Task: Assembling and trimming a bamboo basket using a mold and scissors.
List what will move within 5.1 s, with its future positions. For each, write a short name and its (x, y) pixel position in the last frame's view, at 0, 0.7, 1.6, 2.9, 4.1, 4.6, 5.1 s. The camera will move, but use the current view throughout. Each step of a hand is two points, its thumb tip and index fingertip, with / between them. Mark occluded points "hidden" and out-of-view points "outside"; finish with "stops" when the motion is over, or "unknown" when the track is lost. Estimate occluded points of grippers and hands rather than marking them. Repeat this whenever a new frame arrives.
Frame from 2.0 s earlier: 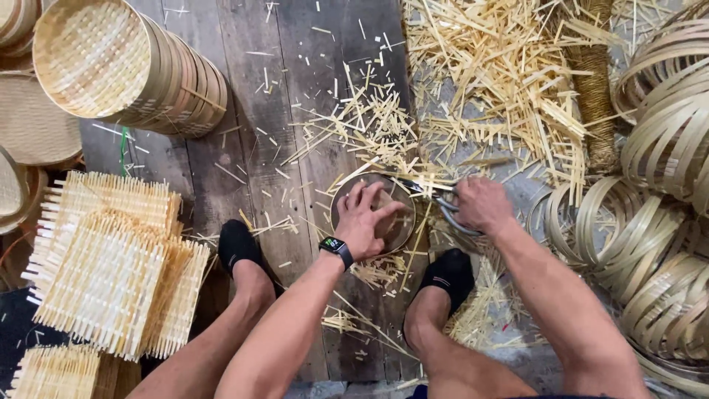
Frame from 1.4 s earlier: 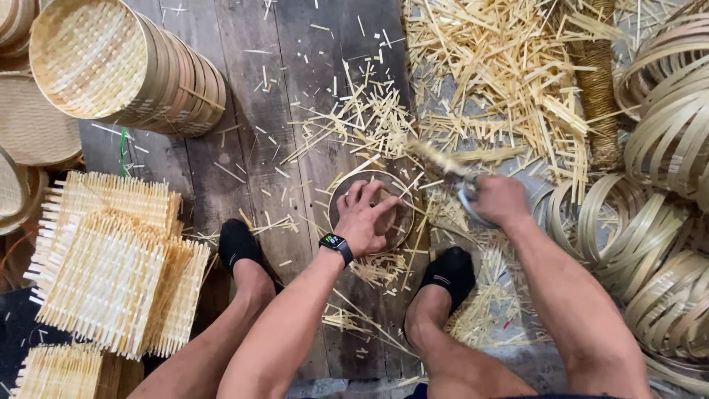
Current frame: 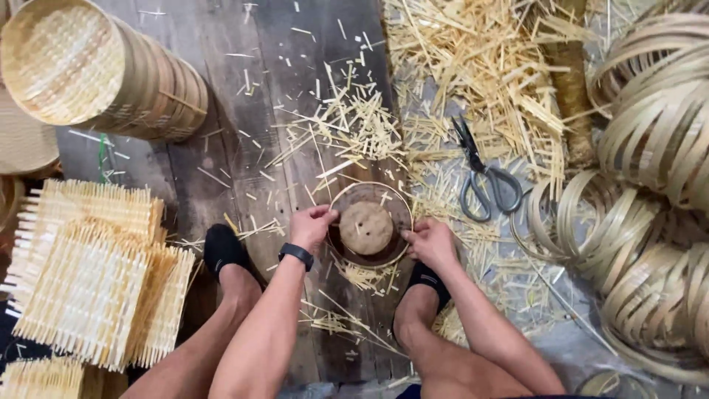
dark round wooden mold: (368, 227) (364, 220) (380, 206) (429, 226) hidden hidden hidden
small round bamboo basket: (370, 224) (363, 220) (368, 196) (77, 47) (106, 67) outside outside
tall stack of round bamboo baskets: (111, 73) (111, 73) (111, 73) (111, 73) (135, 92) (37, 85) outside
left hand: (330, 211)/(329, 208) (343, 242)/(346, 235) (340, 202)/(348, 190) (126, 132)/(134, 111) (234, 117)/(233, 94) (165, 109)/(159, 87) (167, 141)/(144, 96)
right hand: (405, 234)/(413, 230) (397, 240)/(397, 244) (369, 221)/(400, 200) (449, 233)/(445, 207) unknown

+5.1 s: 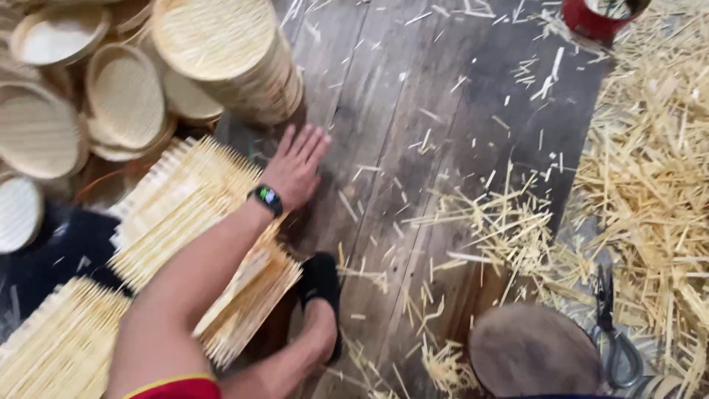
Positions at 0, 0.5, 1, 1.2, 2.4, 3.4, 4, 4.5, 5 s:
dark round wooden mold: hidden (463, 322) (483, 309) (496, 305) hidden hidden hidden hidden hidden
bunch of woven bamboo mats: (188, 227) (185, 268) (100, 220) outside hidden hidden hidden hidden outside
light round wooden mold with handle: hidden hidden hidden hidden outside outside outside outside (446, 361)
left hand: (317, 178)/(326, 137) (251, 320)/(232, 266) (127, 286)/(113, 251) (48, 297)/(25, 260) outside outside unknown

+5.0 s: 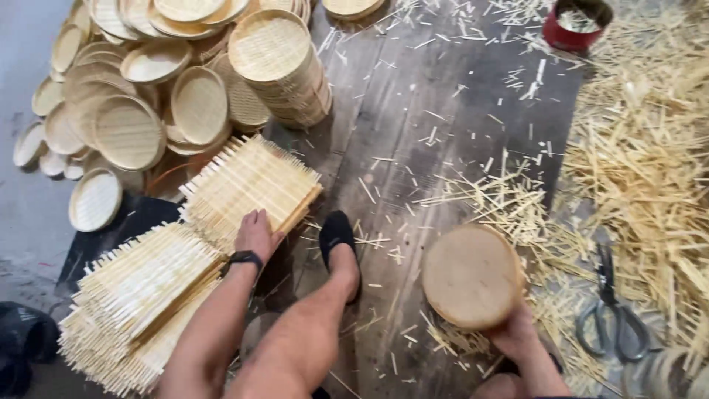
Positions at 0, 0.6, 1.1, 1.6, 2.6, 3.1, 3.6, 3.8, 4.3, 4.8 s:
light round wooden mold with handle: (472, 276) (437, 258) hidden hidden hidden hidden hidden hidden hidden hidden
woven bamboo mat: (253, 188) (314, 149) (445, 252) (444, 252) (458, 248) stops
bamboo hoop: outside outside outside outside outside outside (613, 369) outside outside (504, 250)
left hand: (280, 230)/(262, 210) (257, 198)/(265, 184) (403, 278)/(389, 253) (385, 248)/(383, 241) unknown
right hand: (514, 289)/(488, 282) (490, 294)/(487, 283) (476, 284)/(480, 276) (485, 283)/(495, 275) outside outside (667, 359)/outside (602, 335)/(604, 319) (510, 290)/(518, 297) (608, 246)/(573, 252)

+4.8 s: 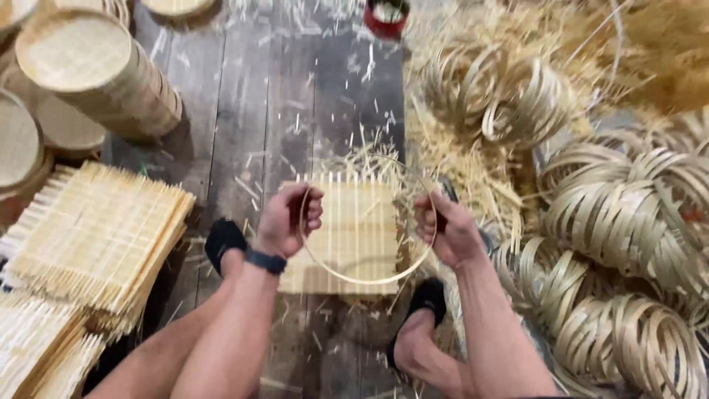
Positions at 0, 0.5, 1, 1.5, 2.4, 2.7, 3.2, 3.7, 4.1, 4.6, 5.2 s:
woven bamboo mat: (343, 235) (343, 235) (343, 235) (343, 235) (343, 235) (335, 226) (340, 235) (335, 234) (336, 236) (329, 228) (339, 221)
bamboo hoop: (368, 219) (358, 233) (339, 235) (337, 241) (337, 238) (332, 236) (333, 232) (329, 226) (330, 228) (330, 226) (345, 215)
left hand: (297, 181)/(314, 193) (306, 185)/(307, 202) (292, 226)/(287, 225) (292, 233)/(286, 229) (293, 232)/(286, 229) (319, 209)/(320, 201) (324, 201)/(327, 202) (325, 187)/(321, 199) (306, 196)/(311, 196) (324, 195)/(315, 198) (348, 256)/(328, 212)
right hand: (437, 195)/(417, 207) (417, 192)/(410, 217) (384, 228)/(387, 219) (380, 230)/(386, 223) (384, 230)/(390, 224) (321, 286)/(325, 236) (326, 250)/(323, 229) (340, 189)/(342, 196) (315, 191)/(323, 194) (430, 205)/(436, 209) (437, 251)/(451, 240)

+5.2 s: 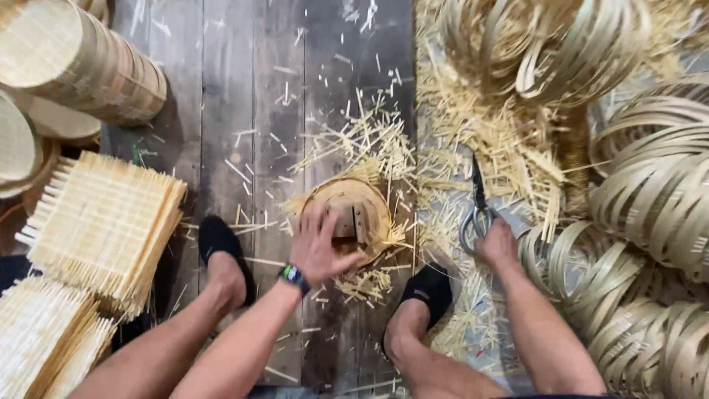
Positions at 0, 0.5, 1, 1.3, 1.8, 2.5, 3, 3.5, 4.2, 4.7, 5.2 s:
large scissors: (480, 208) (483, 215) (413, 249) (437, 236) (436, 215) (436, 217) (437, 213) (426, 206) (428, 216) (437, 219) (422, 216)
light round wooden mold with handle: (348, 219) (363, 212) (354, 225) (354, 224) (369, 223) (367, 223) (366, 223) (372, 231) (363, 229) stops
woven bamboo mat: (346, 222) (363, 212) (353, 226) (352, 225) (368, 224) (366, 222) (366, 222) (373, 230) (365, 227) stops
bamboo hoop: (346, 222) (363, 212) (353, 226) (353, 226) (368, 225) (366, 222) (366, 222) (372, 230) (364, 228) stops
left hand: (360, 256)/(335, 209) (381, 235)/(376, 213) (373, 243)/(350, 194) (382, 250)/(352, 196) (389, 259)/(380, 202) (391, 245)/(373, 199) (389, 245)/(384, 202) (379, 262)/(397, 224) (385, 249)/(369, 199) (371, 261)/(385, 215) (392, 236)/(369, 202)
right hand: (475, 238)/(495, 225) (461, 243)/(471, 249) (398, 257)/(408, 272) (427, 251)/(446, 251) (446, 229)/(460, 221) (453, 229)/(460, 223) (449, 224)/(460, 217) (446, 225)/(456, 210) (445, 224)/(450, 220) (441, 225)/(455, 212) (433, 221)/(450, 205)

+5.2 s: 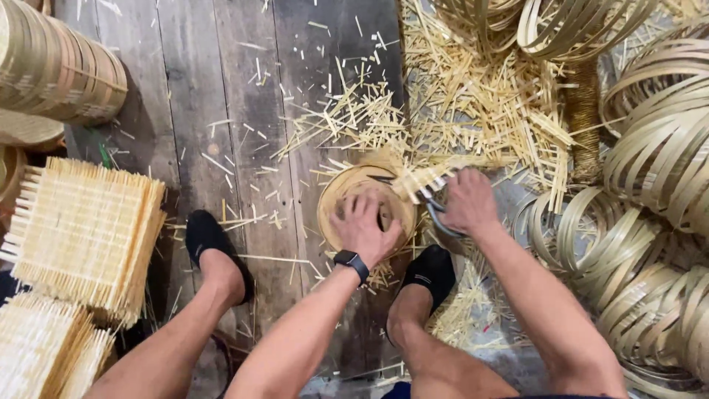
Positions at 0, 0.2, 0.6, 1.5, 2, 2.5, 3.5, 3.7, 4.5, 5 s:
large scissors: (428, 199) (443, 194) (442, 198) (434, 192) (514, 152) (502, 177) stops
light round wooden mold with handle: (367, 213) (365, 212) (367, 215) (368, 222) (366, 217) (377, 230) (377, 230) (372, 215) (379, 209) (383, 213)
woven bamboo mat: (367, 213) (365, 212) (367, 215) (368, 222) (365, 217) (376, 231) (377, 229) (372, 219) (365, 204) (353, 212)
bamboo hoop: (367, 213) (365, 212) (367, 215) (368, 222) (365, 217) (376, 229) (377, 229) (372, 219) (365, 204) (353, 212)
left hand: (398, 223)/(370, 189) (389, 235)/(379, 193) (383, 245)/(389, 203) (367, 263)/(397, 234) (389, 234)/(379, 207) (387, 181)/(380, 175) (336, 217)/(329, 211) (330, 228)/(336, 230) (351, 233)/(342, 201) (317, 217)/(329, 204)
right hand: (441, 202)/(459, 183) (463, 197)/(469, 193) (450, 204)/(463, 194) (442, 196)/(462, 179) (487, 165)/(505, 182) (417, 217)/(422, 211) (419, 233)/(426, 231) (414, 239)/(410, 238) (372, 235)/(396, 201) (386, 238)/(398, 220)

